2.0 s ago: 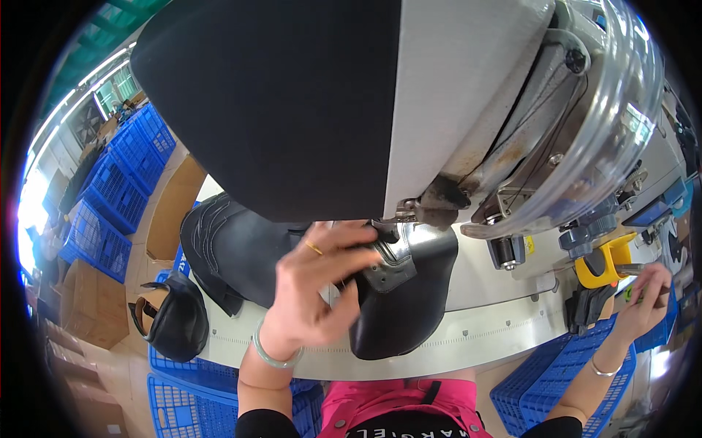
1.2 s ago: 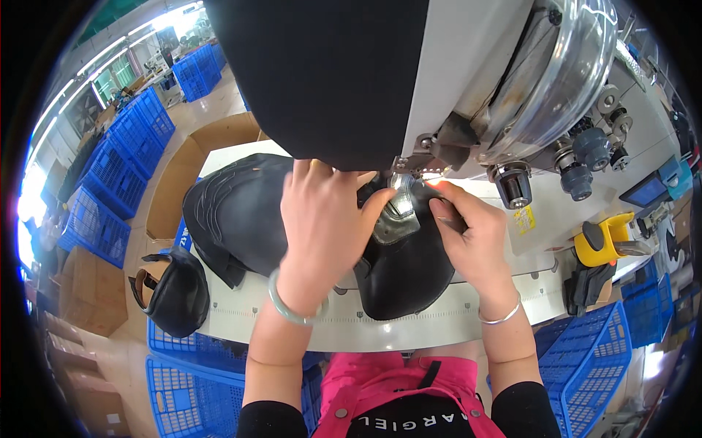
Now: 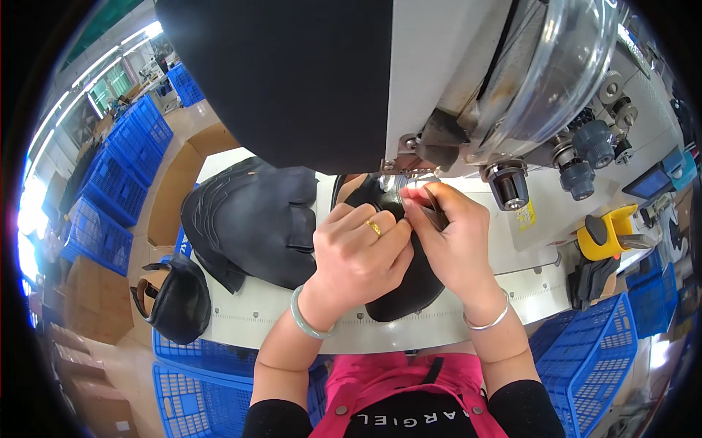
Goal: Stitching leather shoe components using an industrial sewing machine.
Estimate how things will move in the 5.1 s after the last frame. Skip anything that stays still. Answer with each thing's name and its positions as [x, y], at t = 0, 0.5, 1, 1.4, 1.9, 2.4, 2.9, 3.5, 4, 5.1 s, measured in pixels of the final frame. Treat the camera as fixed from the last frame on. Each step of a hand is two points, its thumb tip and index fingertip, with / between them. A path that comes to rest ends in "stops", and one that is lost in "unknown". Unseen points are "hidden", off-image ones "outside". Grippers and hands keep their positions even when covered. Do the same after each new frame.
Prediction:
black leather shoe upper: [408, 274] [420, 249] [411, 252] [407, 256] [407, 256] [417, 260] [410, 258] [412, 260] [416, 251] [412, 260]
green-handled thread snips: [434, 210] [482, 255] [445, 227] [442, 228] [431, 212] [465, 237] [436, 217] [444, 202] [463, 211] [441, 209]
left hand: [395, 233]/[396, 237] [398, 252]/[416, 238] [378, 212]/[386, 204] [379, 197]/[389, 189] [385, 197]/[394, 187] [412, 225]/[415, 219] [382, 201]/[391, 184] [390, 199]/[398, 180] [401, 206]/[403, 202] [390, 201]/[396, 184]
right hand: [412, 207]/[416, 197] [468, 265]/[470, 246] [435, 243]/[443, 215] [434, 223]/[433, 205] [424, 203]/[424, 192] [439, 218]/[428, 208] [422, 199]/[428, 193] [422, 191]/[431, 190] [426, 201]/[436, 198] [421, 201]/[430, 187]

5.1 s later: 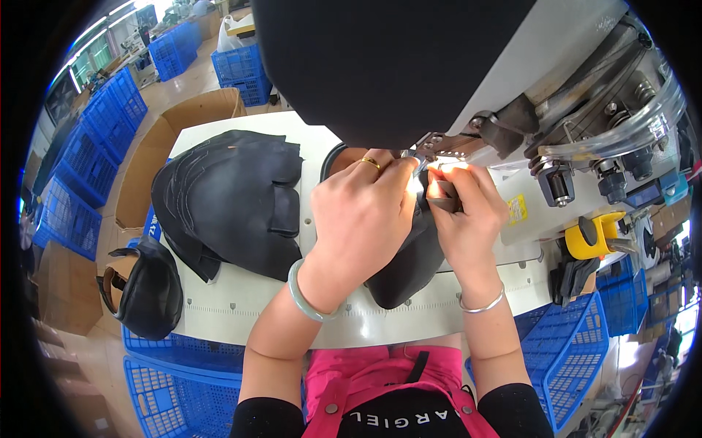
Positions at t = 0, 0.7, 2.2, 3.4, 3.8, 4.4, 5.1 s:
black leather shoe upper: [416, 250] [413, 251] [417, 250] [425, 237] stops
left hand: [397, 185]/[406, 167] [399, 177]/[412, 163] [398, 228]/[398, 224] [396, 249]/[412, 216] [394, 253]/[409, 219] [396, 251]/[409, 218] [400, 243]/[412, 216]
right hand: [425, 188]/[439, 174] [433, 181]/[440, 174] [421, 219]/[435, 206] [633, 225]/[632, 216] unknown

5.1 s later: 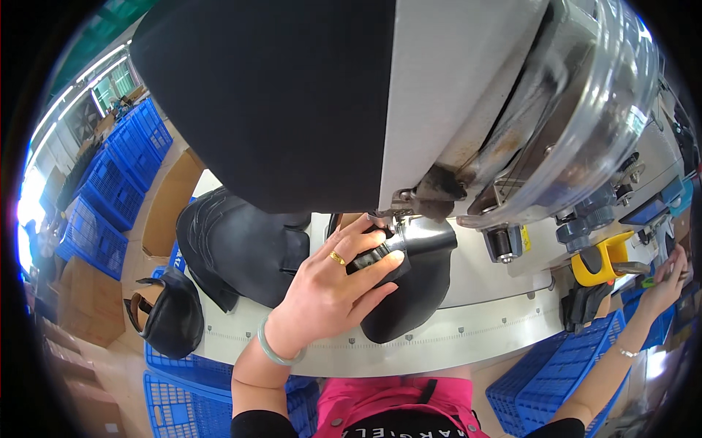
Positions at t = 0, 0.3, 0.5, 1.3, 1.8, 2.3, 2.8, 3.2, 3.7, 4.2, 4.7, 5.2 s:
black leather shoe upper: [412, 276] [403, 279] [401, 279] [383, 286] [388, 292] [387, 296] [384, 293] [376, 289] [382, 295] stops
green-handled thread snips: hidden [557, 290] [483, 258] hidden hidden [461, 283] stops
left hand: [388, 285]/[396, 262] [352, 272]/[352, 235] [345, 254]/[338, 226] [348, 214]/[362, 199] [334, 240]/[348, 220] [358, 266]/[375, 258] [333, 274]/[348, 278] [337, 204]/[343, 188] [352, 265]/[374, 251] [349, 282]/[369, 274] [365, 275]/[383, 258] [366, 279]/[384, 260]
right hand: [679, 259]/[679, 248] [540, 276]/[547, 253] [464, 248]/[468, 223] [434, 255]/[428, 264] [420, 280]/[408, 263] [420, 310]/[385, 271] [422, 306]/[386, 271] [418, 306]/[386, 281] [414, 303]/[381, 275] [423, 307]/[379, 275] [414, 300]/[384, 275] [416, 296]/[386, 271]

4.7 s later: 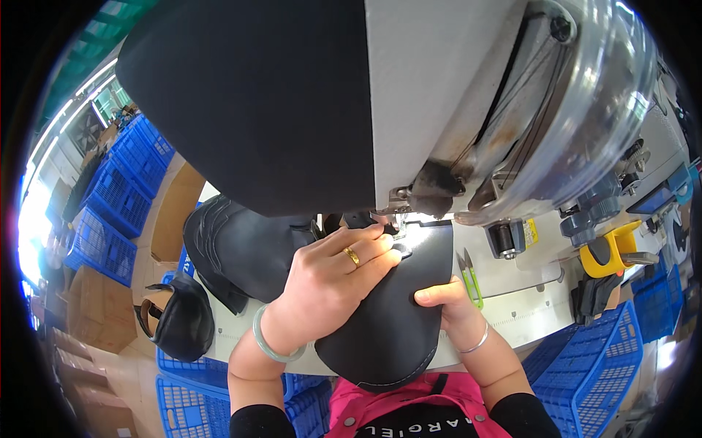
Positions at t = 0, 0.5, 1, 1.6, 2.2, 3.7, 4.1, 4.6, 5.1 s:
black leather shoe upper: [388, 293] [391, 294] [383, 292] [378, 284] [377, 280] [389, 274] [387, 276] [424, 271] [428, 268]
left hand: [372, 273]/[389, 256] [373, 277]/[391, 257] [374, 268]/[387, 252] [369, 259]/[389, 245] [362, 250]/[387, 241] [352, 245]/[385, 231] [360, 240]/[381, 225] [397, 273]/[402, 249] [399, 274]/[395, 257]
right hand: [422, 297]/[392, 272] [424, 292]/[394, 269] [418, 289]/[387, 268] [414, 284]/[386, 264] [407, 294]/[384, 272] [433, 255]/[424, 241] [478, 231]/[463, 209] [456, 218]/[457, 222] [452, 219]/[458, 217]

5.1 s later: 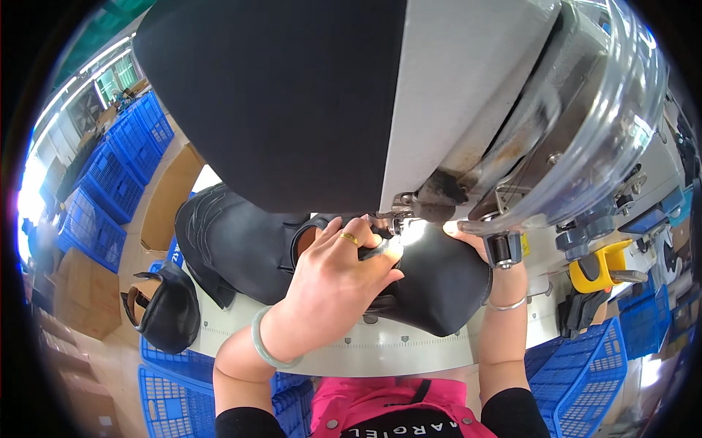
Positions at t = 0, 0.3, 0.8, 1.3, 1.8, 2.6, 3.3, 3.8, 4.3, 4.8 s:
black leather shoe upper: [419, 274] [413, 271] [411, 269] [410, 271] [413, 268] [393, 272] [406, 270] [406, 268] [414, 265] [404, 299]
left hand: [390, 278]/[388, 261] [373, 276]/[381, 256] [376, 271]/[383, 253] [342, 285]/[382, 257] [374, 299]/[404, 261] [362, 271]/[380, 236] [370, 296]/[403, 262] [370, 289]/[398, 258] [369, 292]/[397, 256] [382, 355]/[379, 307]
right hand: [446, 227]/[452, 225] [450, 219]/[455, 212] [470, 213]/[467, 203] [489, 257]/[485, 231] [474, 210]/[486, 194] [427, 289]/[406, 286] [440, 277]/[423, 237] [441, 274]/[425, 232] [467, 263]/[463, 224] [424, 359]/[421, 314]

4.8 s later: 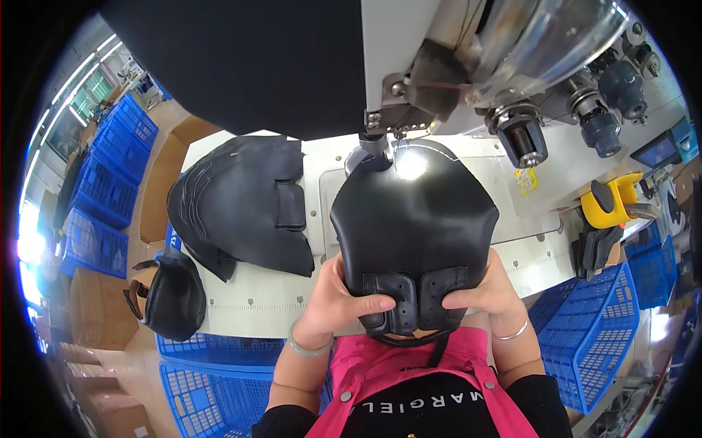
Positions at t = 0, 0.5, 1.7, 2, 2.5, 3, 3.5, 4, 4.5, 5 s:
black leather shoe upper: [412, 241] [266, 256] [285, 268] [283, 263] [278, 268] [275, 267] [271, 270] [284, 268] [295, 265] [233, 260]
green-handled thread snips: [470, 223] [466, 215] [390, 283] [390, 288] [391, 286] [380, 284] [377, 282] [399, 284] [470, 236] [493, 220]
left hand: [396, 305]/[386, 252] [247, 299]/[255, 265] [301, 296]/[316, 263] [302, 295]/[319, 261] [310, 299]/[329, 269] [314, 298]/[330, 270] [313, 302]/[325, 275] [318, 303]/[328, 274] [313, 297]/[322, 266] [233, 295]/[228, 268]
right hand: [442, 306]/[432, 255] [462, 221]/[469, 207] [376, 301]/[399, 281] [373, 303]/[398, 287] [374, 301]/[391, 283] [366, 298]/[384, 280] [363, 295]/[382, 281] [369, 291]/[371, 267] [422, 246]/[426, 240] [486, 230]/[491, 207]

